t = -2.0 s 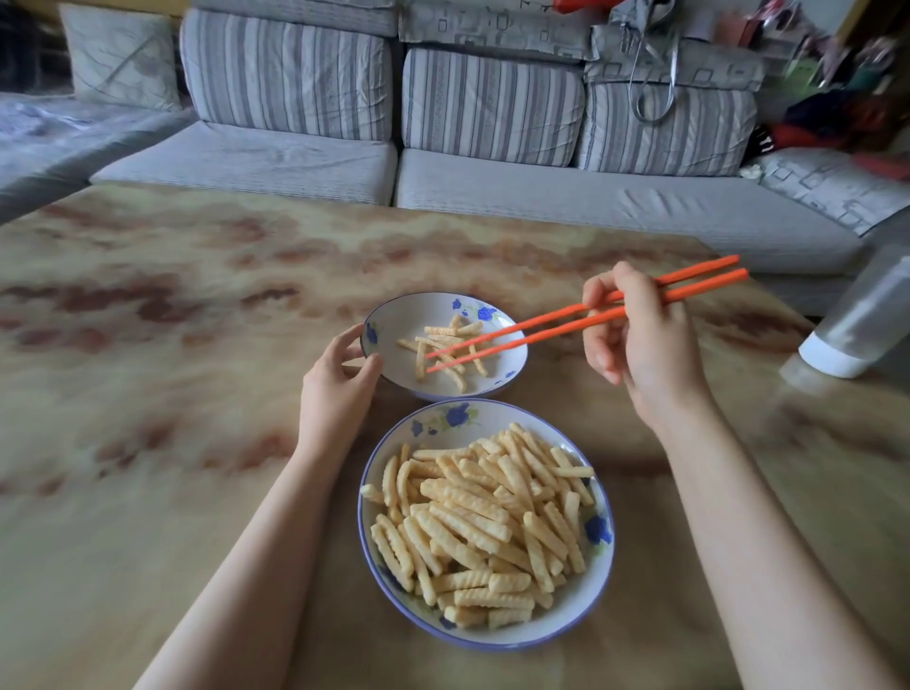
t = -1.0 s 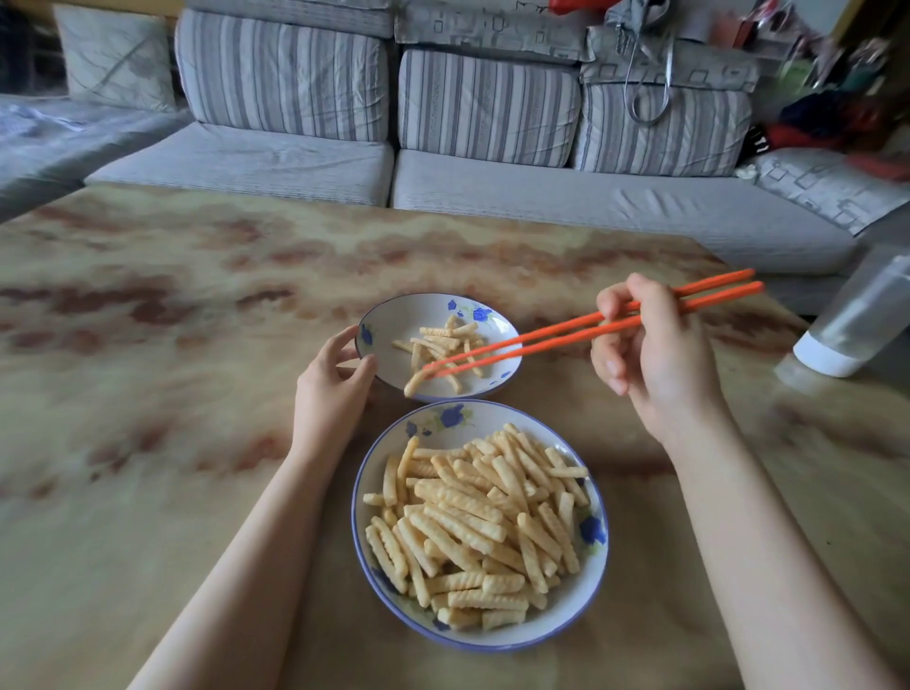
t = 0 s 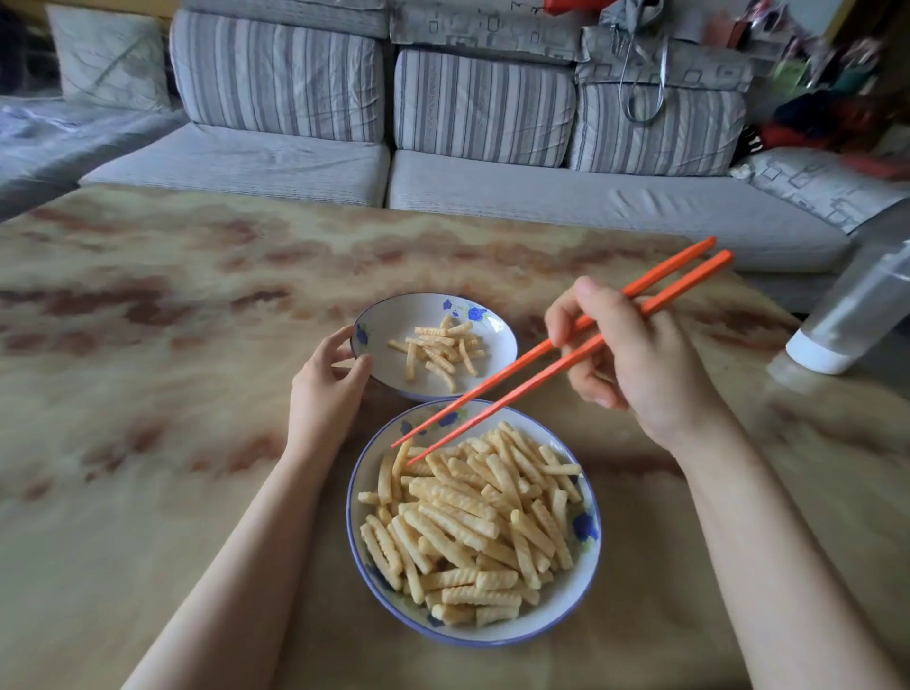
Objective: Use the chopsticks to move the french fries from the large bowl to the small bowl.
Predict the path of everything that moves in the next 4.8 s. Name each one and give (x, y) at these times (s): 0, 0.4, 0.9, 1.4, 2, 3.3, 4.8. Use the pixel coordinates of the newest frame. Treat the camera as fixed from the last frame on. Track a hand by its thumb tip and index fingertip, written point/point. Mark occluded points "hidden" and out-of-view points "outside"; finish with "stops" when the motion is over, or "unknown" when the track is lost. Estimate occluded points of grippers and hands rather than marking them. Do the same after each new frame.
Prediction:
pair of orange chopsticks: (562, 353) (555, 354) (568, 319) (568, 344) (541, 365) (581, 357) (589, 323)
thick french fry: (385, 478) (387, 457) (435, 340) hidden hidden hidden hidden
short french fry: (368, 498) (368, 498) (368, 498) (368, 498) (376, 468) hidden hidden
right hand: (580, 280)/(558, 340) (569, 291)/(554, 350) (594, 286)/(565, 316) (587, 277)/(565, 334) (556, 302)/(542, 360) (596, 297)/(580, 352) (613, 288)/(583, 320)

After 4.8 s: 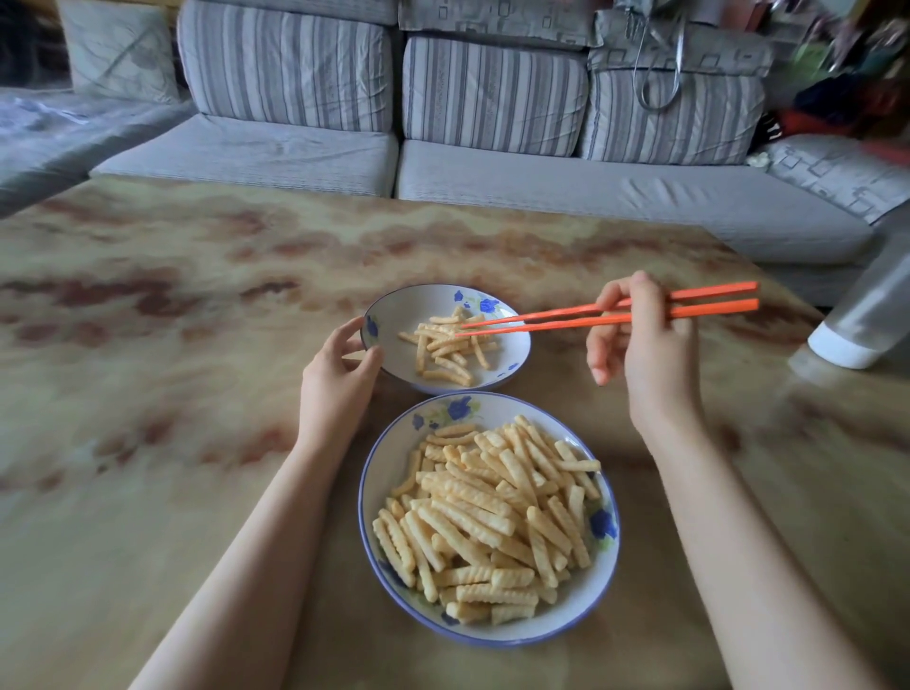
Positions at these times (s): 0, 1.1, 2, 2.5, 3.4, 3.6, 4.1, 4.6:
pair of orange chopsticks: (609, 314) (601, 311) (603, 330) (603, 359) (623, 333) (621, 352) (599, 370) (636, 328)
crinkle-cut french fry: hidden hidden hidden hidden (429, 452) (429, 452) (429, 452) (438, 346)
right hand: (633, 277)/(602, 311) (631, 275)/(600, 306) (630, 276)/(600, 323) (618, 306)/(598, 355) (650, 297)/(614, 332) (657, 299)/(630, 345) (608, 311)/(593, 367) (675, 289)/(642, 325)

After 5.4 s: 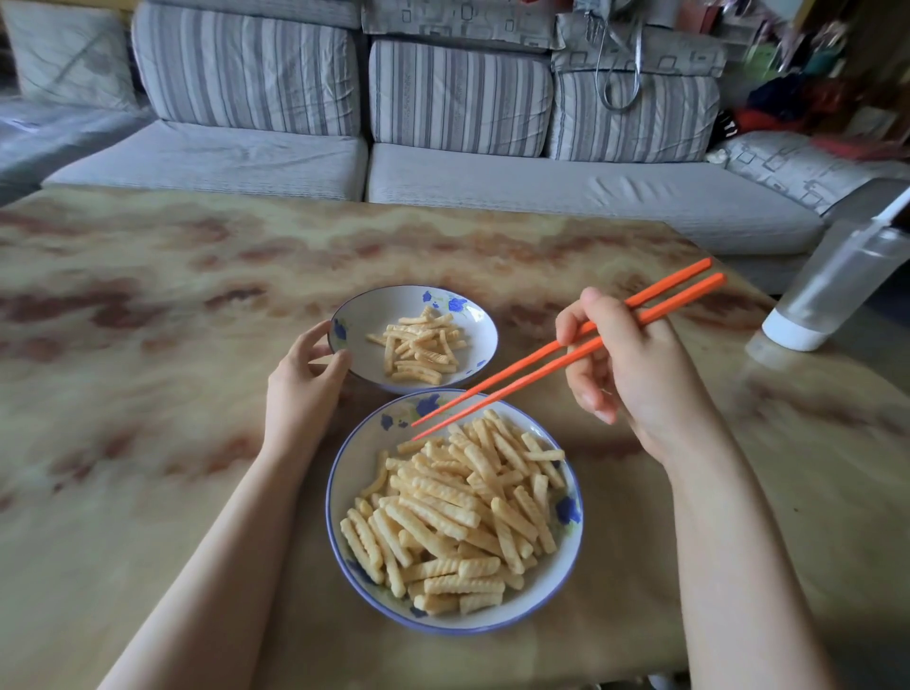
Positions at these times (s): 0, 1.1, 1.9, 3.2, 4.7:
pair of orange chopsticks: (564, 351) (587, 325) (596, 352) (526, 365) (587, 322)
right hand: (587, 292)/(566, 343) (613, 292)/(580, 325) (611, 296)/(596, 348) (547, 297)/(529, 353) (616, 284)/(584, 318)

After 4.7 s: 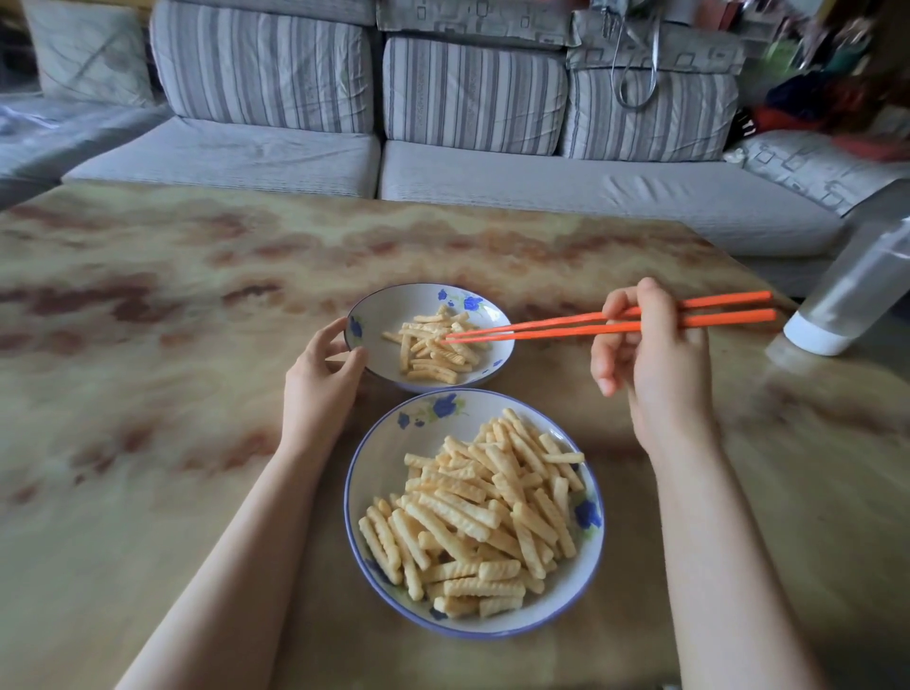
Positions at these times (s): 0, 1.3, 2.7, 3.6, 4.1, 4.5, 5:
pair of orange chopsticks: (610, 323) (606, 319) (618, 343) (637, 323) (603, 352) (641, 315) (607, 315)
ridged french fry: hidden hidden (452, 422) (460, 430) (452, 431) (456, 319) hidden
right hand: (641, 285)/(608, 320) (638, 286)/(611, 314) (639, 283)/(623, 335) (661, 272)/(632, 317) (617, 295)/(599, 346) (671, 282)/(642, 311) (636, 272)/(603, 310)

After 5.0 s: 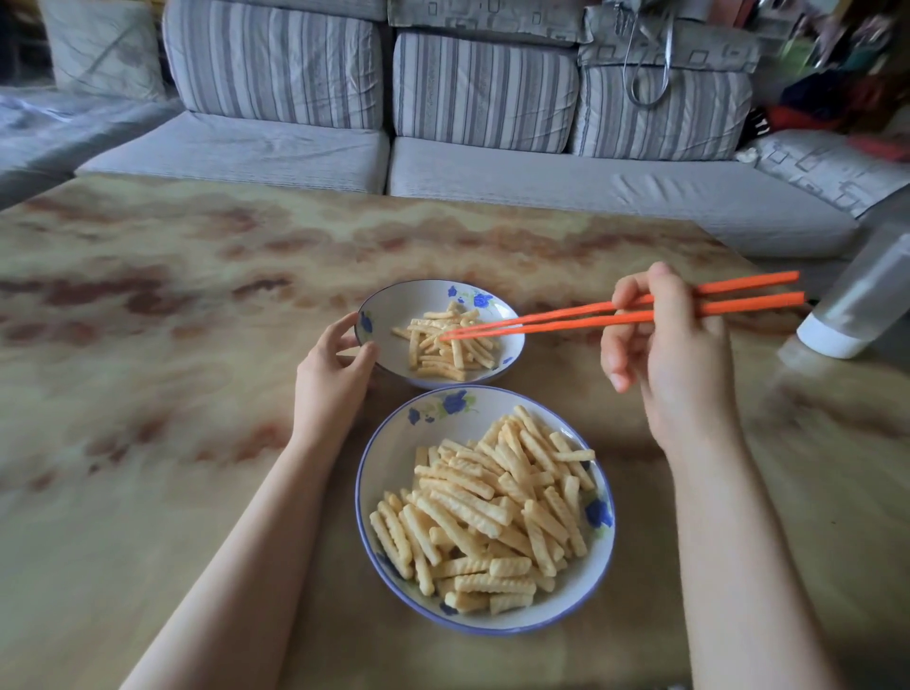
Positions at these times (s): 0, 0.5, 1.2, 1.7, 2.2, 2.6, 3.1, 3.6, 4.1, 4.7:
pair of orange chopsticks: (621, 313) (569, 353) (623, 322) (582, 318) (578, 355) (568, 347) (567, 311) (606, 304) (615, 340) (619, 309)
crinkle-cut french fry: hidden hidden (417, 395) (435, 324) hidden hidden hidden hidden hidden hidden
long ridged french fry: hidden hidden (413, 469) (413, 469) (413, 469) (400, 446) (432, 313) hidden hidden hidden
pale french fry: hidden hidden hidden hidden hidden hidden hidden (462, 444) (461, 446) (446, 316)
right hand: (651, 270)/(618, 308) (575, 291)/(559, 354) (645, 267)/(623, 322) (609, 284)/(571, 318) (598, 289)/(581, 343) (586, 284)/(574, 341) (598, 278)/(563, 310) (624, 258)/(595, 302) (621, 277)/(608, 336) (649, 276)/(622, 304)

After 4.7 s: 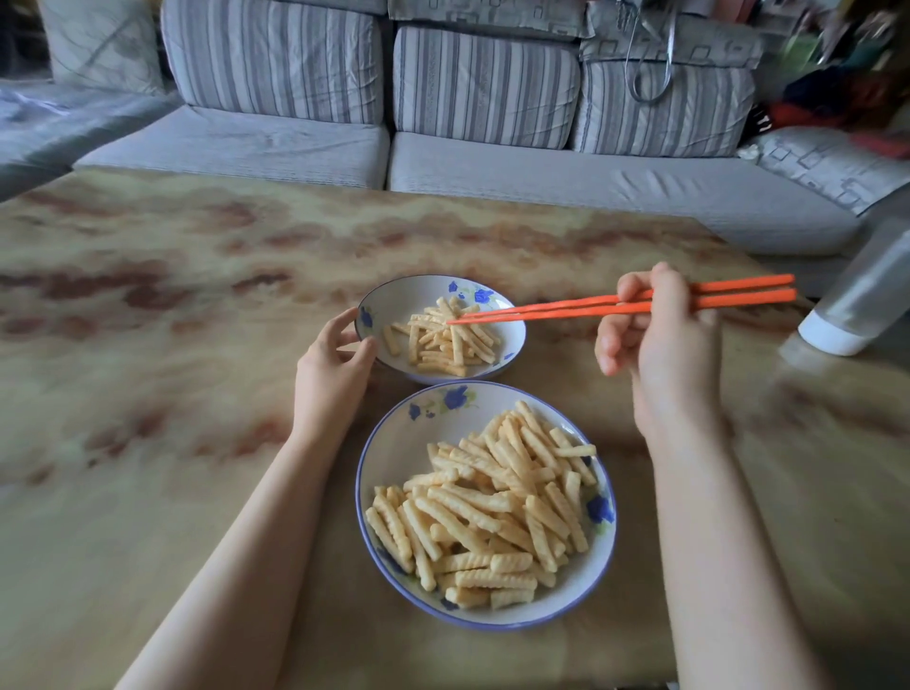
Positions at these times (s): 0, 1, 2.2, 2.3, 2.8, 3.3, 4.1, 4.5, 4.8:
pair of orange chopsticks: (621, 304) (592, 347) (585, 299) (602, 299) (645, 343) (632, 308) (606, 327) (595, 353) (608, 327)
crinkle-cut french fry: (432, 452) (430, 455) (401, 319) hidden hidden hidden hidden hidden hidden
crinkle-cut french fry: hidden hidden (469, 456) (469, 456) (468, 457) (433, 357) hidden hidden hidden
ridged french fry: hidden hidden (450, 453) (450, 453) (450, 453) (450, 453) (450, 453) (444, 446) (434, 397)
right hand: (652, 271)/(625, 299) (594, 281)/(587, 344) (610, 263)/(575, 300) (623, 256)/(592, 298) (646, 272)/(634, 341) (656, 264)/(634, 303) (622, 266)/(600, 323) (597, 292)/(584, 352) (623, 272)/(604, 326)

